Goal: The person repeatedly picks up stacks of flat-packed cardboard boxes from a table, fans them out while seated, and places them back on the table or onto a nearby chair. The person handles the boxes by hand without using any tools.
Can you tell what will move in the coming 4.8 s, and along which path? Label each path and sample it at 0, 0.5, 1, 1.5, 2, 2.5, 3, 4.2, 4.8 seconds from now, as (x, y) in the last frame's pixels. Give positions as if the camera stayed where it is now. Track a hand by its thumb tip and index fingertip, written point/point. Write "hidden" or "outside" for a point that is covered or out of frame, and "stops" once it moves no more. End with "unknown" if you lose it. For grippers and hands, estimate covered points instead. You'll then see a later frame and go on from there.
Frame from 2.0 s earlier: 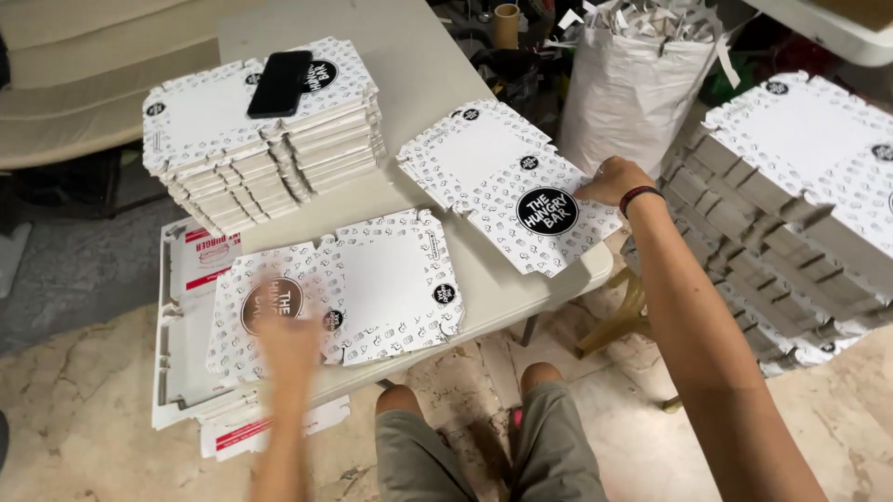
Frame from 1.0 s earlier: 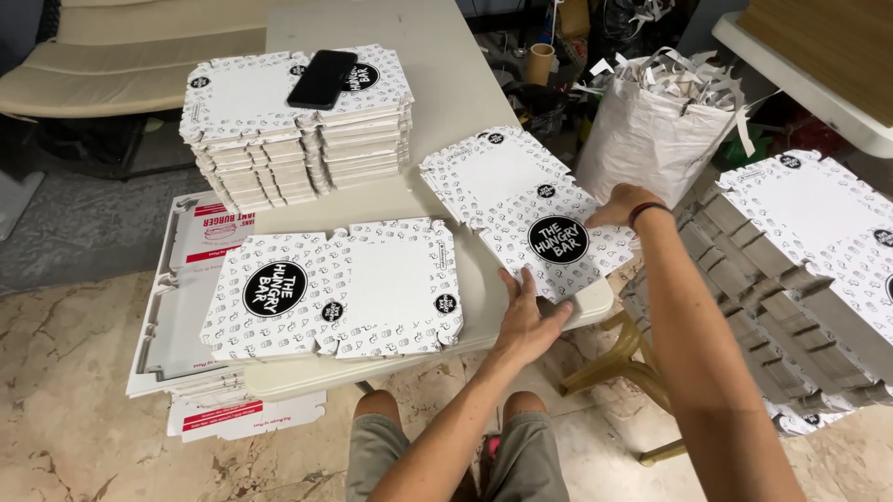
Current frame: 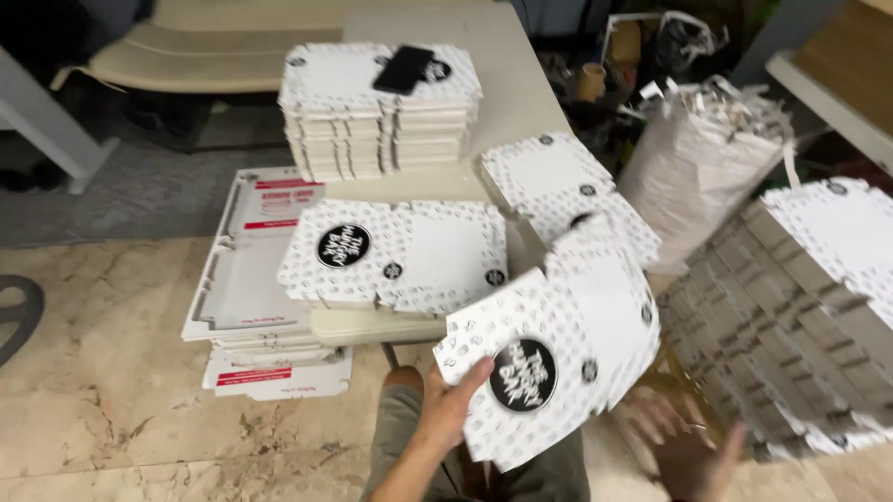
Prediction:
bundle of flat Hungry Bar boxes: (555, 346) (497, 424) (483, 482) (494, 436) (492, 434) (503, 418) (522, 462) (455, 490) outside
left hand: (488, 359)/(474, 343) (401, 415)/(378, 392) (390, 455)/(393, 411) (413, 423)/(405, 384) (404, 431)/(396, 410) (422, 425)/(411, 409) (428, 426)/(440, 406) (421, 390)/(427, 426) (376, 415)/(383, 452)
right hand: (739, 411)/(667, 390) (590, 460)/(594, 437) outside (595, 475)/(600, 451) (601, 462)/(601, 455) (586, 454)/(607, 482) (605, 428)/(623, 366) (431, 438)/(468, 428) (501, 417)/(478, 410)

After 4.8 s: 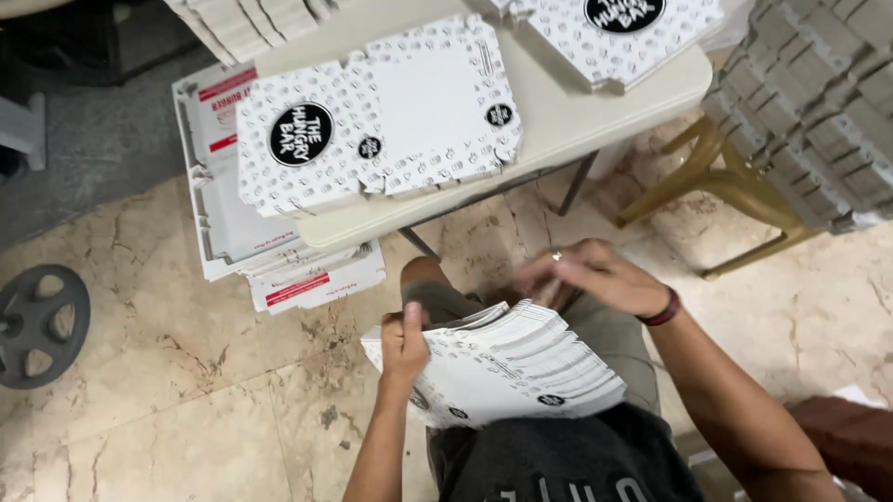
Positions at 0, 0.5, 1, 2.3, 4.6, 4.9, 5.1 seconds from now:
bundle of flat Hungry Bar boxes: (500, 368) (510, 377) (509, 367) (508, 360) (479, 297) (499, 268) (505, 257)
left hand: (412, 307)/(432, 337) (386, 326)/(411, 367) (386, 330)/(409, 370) (396, 323)/(416, 361) (459, 262)/(454, 280) (465, 245)/(458, 257) (465, 242)/(458, 249)
right hand: (546, 283)/(518, 279) (545, 356)/(542, 361) (541, 338)/(507, 309) (535, 365)/(504, 329) unknown

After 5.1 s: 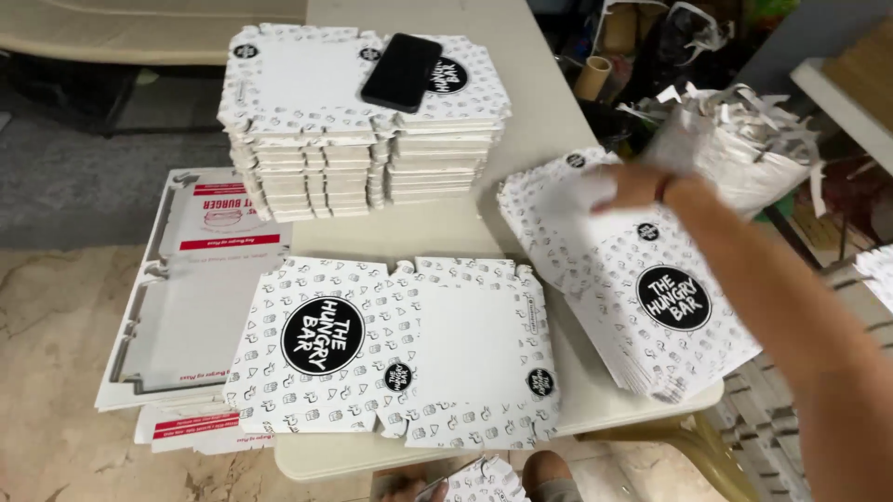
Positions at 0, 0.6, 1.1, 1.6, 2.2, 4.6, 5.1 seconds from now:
bundle of flat Hungry Bar boxes: (477, 484) outside (409, 364) hidden hidden hidden hidden
thin bundle of flat Hungry Bar boxes: (635, 272) (648, 298) (648, 298) hidden hidden hidden hidden
stack of flat Hungry Bar boxes: (396, 351) (396, 351) (388, 351) (380, 350) (376, 422) (406, 384) (410, 379)
left hand: (438, 454)/(425, 456) outside (458, 281)/(417, 227) (288, 308)/(234, 304) (273, 351)/(226, 375) unknown
right hand: (591, 204)/(585, 163) outside (532, 379)/(550, 343) (496, 346)/(531, 381) (544, 465)/(565, 446) (610, 421)/(624, 356) (607, 412)/(621, 360)

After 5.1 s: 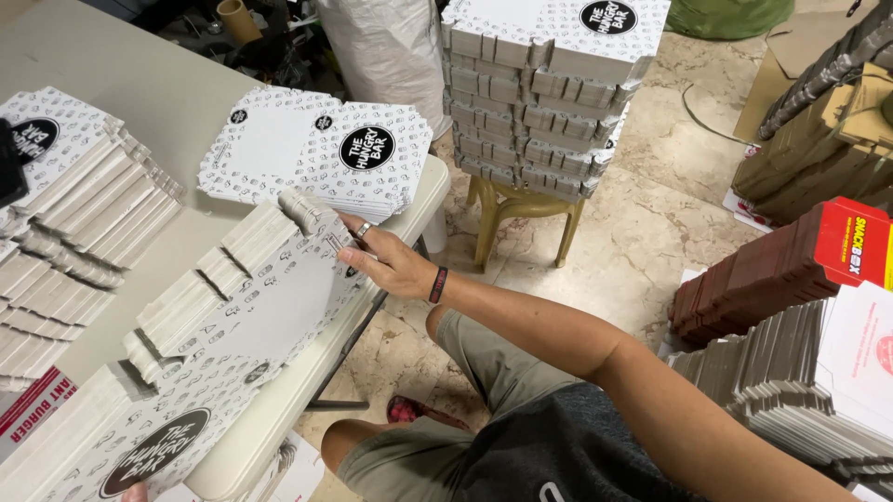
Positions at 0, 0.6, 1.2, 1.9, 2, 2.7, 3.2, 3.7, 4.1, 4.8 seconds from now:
stack of flat Hungry Bar boxes: (209, 356) (279, 330) (535, 15) (537, 54) (536, 52) (567, 51) (541, 43) (541, 44) (557, 11) (557, 11)
stack of flat Hungry Bar boxes: (315, 151) (315, 151) (315, 151) (315, 151) (315, 151) (315, 151) (315, 151) (315, 151) (315, 151) (340, 166)
right hand: (345, 247)/(326, 211) (440, 230)/(435, 214) outside (680, 8)/(680, 37) (687, 10)/(679, 40) (689, 12)/(697, 32) outside/(680, 17) (686, 6)/(683, 24) (629, 178)/(621, 171) (393, 143)/(424, 157)

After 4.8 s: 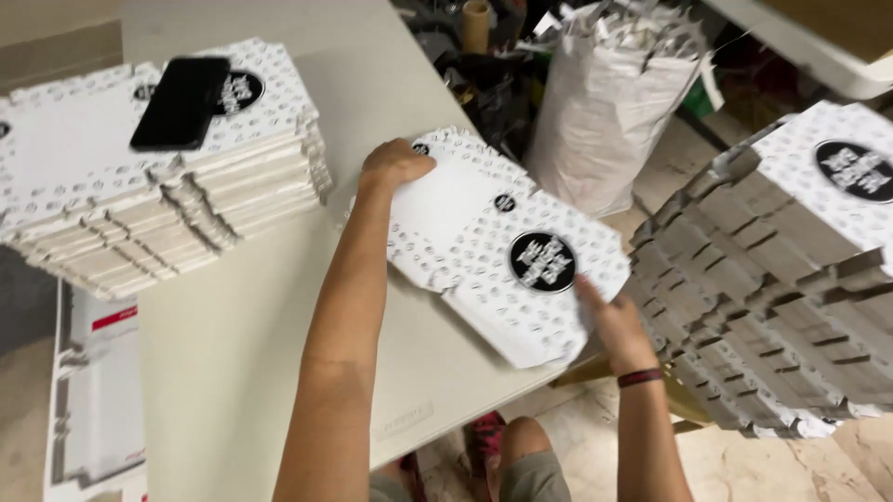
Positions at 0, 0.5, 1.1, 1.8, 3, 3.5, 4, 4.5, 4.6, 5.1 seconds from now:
stack of flat Hungry Bar boxes: (491, 248) (484, 299) (370, 342) (369, 352) outside outside outside outside outside outside
left hand: (439, 172)/(412, 166) (327, 291)/(316, 268) (219, 409)/(168, 339) (263, 411)/(219, 373) outside outside outside outside outside outside
right hand: (565, 271)/(585, 291) (599, 274)/(611, 249) (536, 293)/(542, 221) (521, 297)/(534, 222) (415, 491)/(449, 491) outside outside outside outside outside

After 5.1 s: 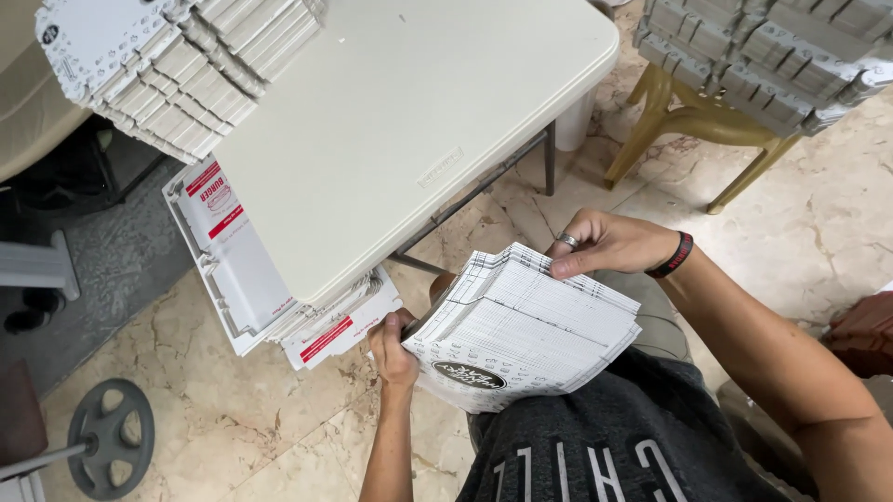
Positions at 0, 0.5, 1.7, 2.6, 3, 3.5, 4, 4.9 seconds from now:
stack of flat Hungry Bar boxes: (519, 329) (522, 323) (525, 323) (523, 319) (515, 330) (499, 305) (499, 332) (495, 328)
left hand: (392, 314)/(418, 337) (395, 317)/(420, 340) (399, 319)/(423, 342) (401, 320)/(423, 343) (405, 322)/(426, 328) (416, 304)/(439, 318) (411, 310)/(435, 322) (394, 323)/(420, 339)
right hand: (551, 273)/(551, 286) (549, 272)/(521, 268) (544, 272)/(516, 269) (549, 292)/(517, 264) (541, 266)/(517, 269) (547, 248)/(523, 256) (542, 252)/(521, 259) (543, 297)/(512, 271)

